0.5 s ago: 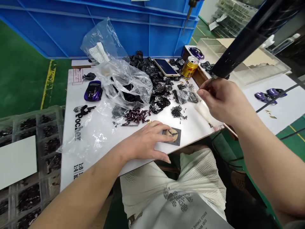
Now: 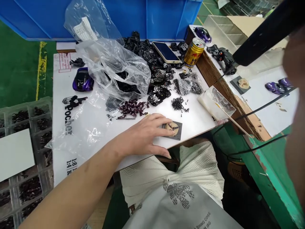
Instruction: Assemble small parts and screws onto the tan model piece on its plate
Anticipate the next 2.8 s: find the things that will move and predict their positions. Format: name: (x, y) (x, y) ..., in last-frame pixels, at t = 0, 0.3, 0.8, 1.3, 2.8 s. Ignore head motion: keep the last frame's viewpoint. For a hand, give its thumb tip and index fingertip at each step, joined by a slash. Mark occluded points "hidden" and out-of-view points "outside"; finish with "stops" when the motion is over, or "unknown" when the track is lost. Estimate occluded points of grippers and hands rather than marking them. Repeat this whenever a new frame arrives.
black electric screwdriver: (263, 37) (247, 62) (219, 104) (215, 108) (215, 107)
left hand: (168, 156)/(175, 135) (166, 147)/(174, 136) (166, 136)/(173, 135) stops

